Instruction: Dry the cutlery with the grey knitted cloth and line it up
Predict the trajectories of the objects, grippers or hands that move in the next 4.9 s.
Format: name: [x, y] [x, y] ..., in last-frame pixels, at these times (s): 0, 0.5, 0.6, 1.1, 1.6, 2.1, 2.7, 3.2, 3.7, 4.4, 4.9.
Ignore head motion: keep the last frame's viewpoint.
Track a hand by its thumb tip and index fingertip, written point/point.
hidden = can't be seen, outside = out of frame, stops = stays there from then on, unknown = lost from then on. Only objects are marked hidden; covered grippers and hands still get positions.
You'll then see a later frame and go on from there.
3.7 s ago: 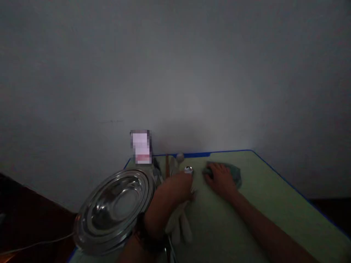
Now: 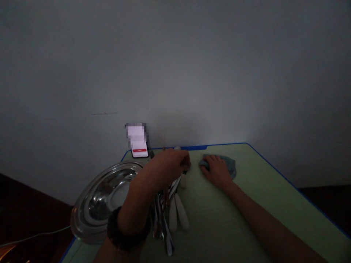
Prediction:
grey knitted cloth: [220, 165] [220, 165] [220, 165] [220, 165] [220, 165] [220, 165] [220, 165] [220, 165] [208, 153] [213, 134] [221, 162]
fork with white handle: [181, 165] [182, 167] [183, 167] [185, 162] [183, 163] [183, 164] [183, 164] [183, 159] [178, 153] [166, 142] [178, 142]
left hand: [186, 167]/[187, 168] [187, 169]/[188, 169] [189, 170]/[190, 170] [193, 160]/[192, 163] [190, 164]/[190, 164] [191, 166]/[192, 166] [192, 167]/[192, 168] [193, 156]/[192, 161] [187, 151]/[184, 153] [178, 142]/[175, 151] [201, 144]/[193, 141]
right hand: [203, 166]/[203, 162] [203, 166]/[203, 162] [203, 166]/[204, 162] [203, 166]/[204, 161] [203, 166]/[204, 162] [203, 166]/[203, 161] [203, 166]/[204, 162] [203, 166]/[203, 162] [218, 138]/[204, 143] [233, 127]/[229, 120] [216, 132]/[204, 142]

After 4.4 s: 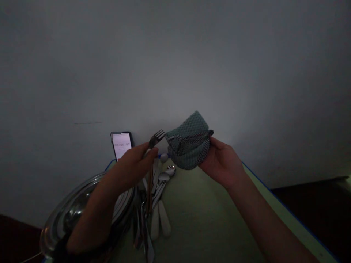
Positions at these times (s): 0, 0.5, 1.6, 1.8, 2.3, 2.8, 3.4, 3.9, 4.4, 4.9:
grey knitted cloth: [189, 142] [193, 168] [189, 168] [192, 169] [193, 168] [196, 159] [195, 185] [213, 188] [218, 196] [202, 164]
fork with white handle: [147, 151] [157, 151] [155, 156] [154, 155] [155, 155] [167, 173] [168, 185] [177, 181] [178, 187] [182, 171]
left hand: [158, 151]/[156, 160] [176, 152]/[171, 150] [171, 161]/[166, 157] [173, 166]/[166, 156] [170, 159]/[168, 157] [179, 175]/[172, 192] [177, 190]/[179, 195] [162, 188]/[171, 178] [173, 193]/[168, 197] [181, 176]/[178, 185]
right hand: [205, 136]/[200, 131] [189, 142]/[180, 151] [205, 157]/[194, 147] [210, 151]/[201, 156] [199, 162]/[195, 154] [190, 156]/[185, 151] [180, 179]/[185, 183] [200, 177]/[200, 182] [190, 189]/[197, 193] [194, 162]/[194, 156]

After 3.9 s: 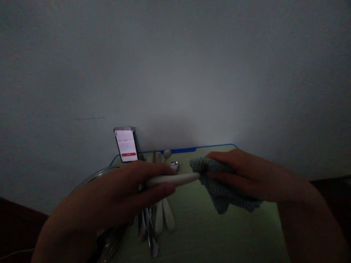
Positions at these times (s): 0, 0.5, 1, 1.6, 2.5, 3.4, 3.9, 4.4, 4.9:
grey knitted cloth: [222, 186] [228, 196] [209, 161] [217, 177] [209, 180] [216, 178] [216, 174] [212, 184] [209, 182]
fork with white handle: [184, 179] [185, 185] [187, 167] [195, 179] [203, 190] [195, 187] [195, 187] [191, 186] [188, 184]
left hand: [168, 186]/[177, 175] [179, 191]/[175, 195] [187, 173]/[184, 182] [194, 184]/[195, 182] [208, 204]/[208, 198] [204, 204]/[202, 205] [204, 202]/[204, 201] [202, 200]/[200, 196] [196, 197]/[196, 194]
right hand: [208, 175]/[208, 180] [198, 187]/[205, 192] [201, 158]/[200, 152] [223, 164]/[211, 162] [214, 169]/[203, 178] [236, 158]/[234, 150] [216, 182]/[213, 182] [218, 180]/[215, 179] [208, 196]/[204, 192]

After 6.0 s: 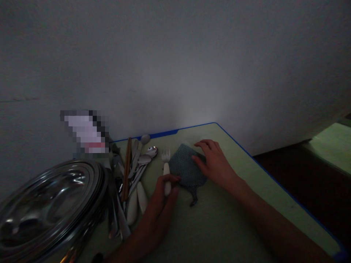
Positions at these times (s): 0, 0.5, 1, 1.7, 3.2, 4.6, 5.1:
fork with white handle: [167, 174] [166, 174] [167, 174] [175, 177] [177, 178] [181, 182] [183, 183]
left hand: [175, 187]/[176, 182] [175, 188]/[177, 182] [176, 187]/[176, 182] [182, 196]/[185, 187] [181, 198]/[186, 197] [183, 200]/[191, 198] [186, 203]/[192, 204]
right hand: [194, 156]/[194, 146] [198, 156]/[197, 153] [190, 165]/[187, 151] [190, 164]/[193, 149] [189, 153]/[188, 148] [186, 157]/[183, 155] [184, 160]/[183, 159]

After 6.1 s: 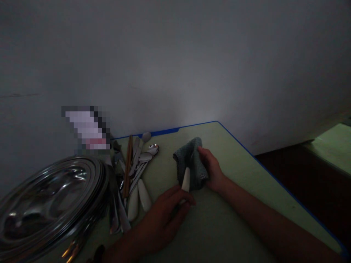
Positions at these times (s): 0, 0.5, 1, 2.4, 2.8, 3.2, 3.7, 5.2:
right hand: [195, 149]/[191, 155] [187, 156]/[185, 154] unknown

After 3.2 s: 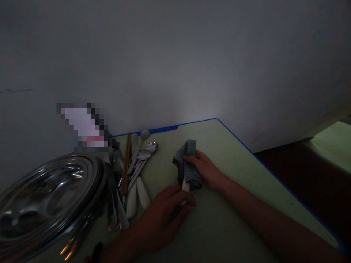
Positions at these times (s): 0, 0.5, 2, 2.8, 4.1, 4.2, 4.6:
right hand: [182, 156]/[182, 156] [183, 156]/[182, 156] [183, 158]/[182, 156] [183, 157]/[182, 156] [194, 143]/[181, 151] unknown

